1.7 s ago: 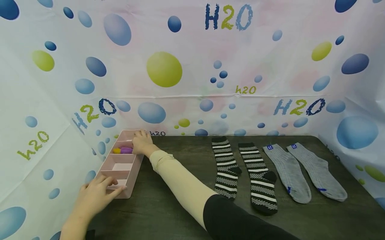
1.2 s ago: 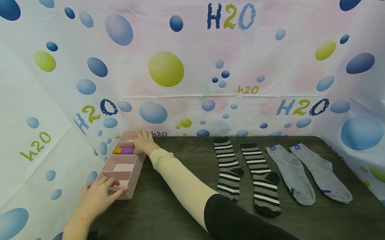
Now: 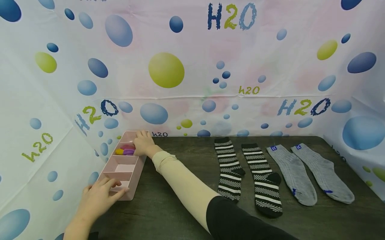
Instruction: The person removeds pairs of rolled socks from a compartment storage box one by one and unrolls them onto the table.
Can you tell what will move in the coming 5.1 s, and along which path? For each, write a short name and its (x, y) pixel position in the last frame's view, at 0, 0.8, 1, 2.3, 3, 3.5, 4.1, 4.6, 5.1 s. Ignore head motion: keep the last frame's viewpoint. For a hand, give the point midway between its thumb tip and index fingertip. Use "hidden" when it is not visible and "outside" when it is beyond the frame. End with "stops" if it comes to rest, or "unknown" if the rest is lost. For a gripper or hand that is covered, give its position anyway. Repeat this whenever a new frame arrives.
red sock with purple cuff and yellow toe: (125, 151) (125, 145) (124, 141) (156, 152) (168, 164) (169, 166) (172, 169) stops
left hand: (123, 189) (124, 189) (123, 189) (124, 177) (150, 164) (153, 164) (163, 168) (172, 176) (178, 187)
right hand: (134, 152) (132, 148) (132, 144) (163, 155) (175, 168) (175, 168) (175, 163) stops

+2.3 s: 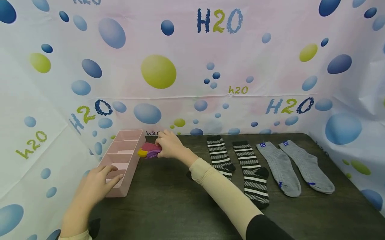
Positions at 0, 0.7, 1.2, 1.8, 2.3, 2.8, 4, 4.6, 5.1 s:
red sock with purple cuff and yellow toe: (150, 150) (162, 162) (162, 163) (165, 165) (166, 164) (165, 165) (166, 167) (169, 163) (169, 161)
left hand: (119, 174) (144, 161) (147, 161) (156, 165) (166, 172) (171, 183) (172, 189) stops
right hand: (157, 152) (168, 165) (168, 165) (168, 161) (169, 159) (168, 161) (164, 159) (168, 147) (172, 139)

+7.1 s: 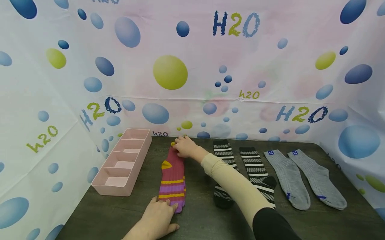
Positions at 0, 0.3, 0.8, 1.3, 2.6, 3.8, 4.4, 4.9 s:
red sock with purple cuff and yellow toe: (173, 175) (173, 173) (173, 173) (173, 171) (173, 160) (183, 174) (192, 178) (198, 176)
left hand: (178, 219) (177, 219) (177, 219) (175, 213) (162, 181) (179, 155) (198, 159) (205, 157)
right hand: (175, 152) (180, 147) (176, 148) (177, 148) (192, 172) (187, 222) (185, 236) (188, 229)

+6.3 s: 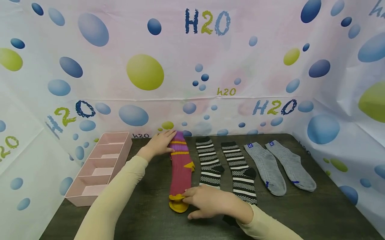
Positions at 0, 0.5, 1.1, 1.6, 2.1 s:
red sock with purple cuff and yellow toe: (181, 168) (170, 166) (154, 181) stops
left hand: (175, 141) (163, 136) (147, 154) (152, 160) (158, 156)
right hand: (185, 211) (175, 215) (155, 234) (158, 231) (159, 226)

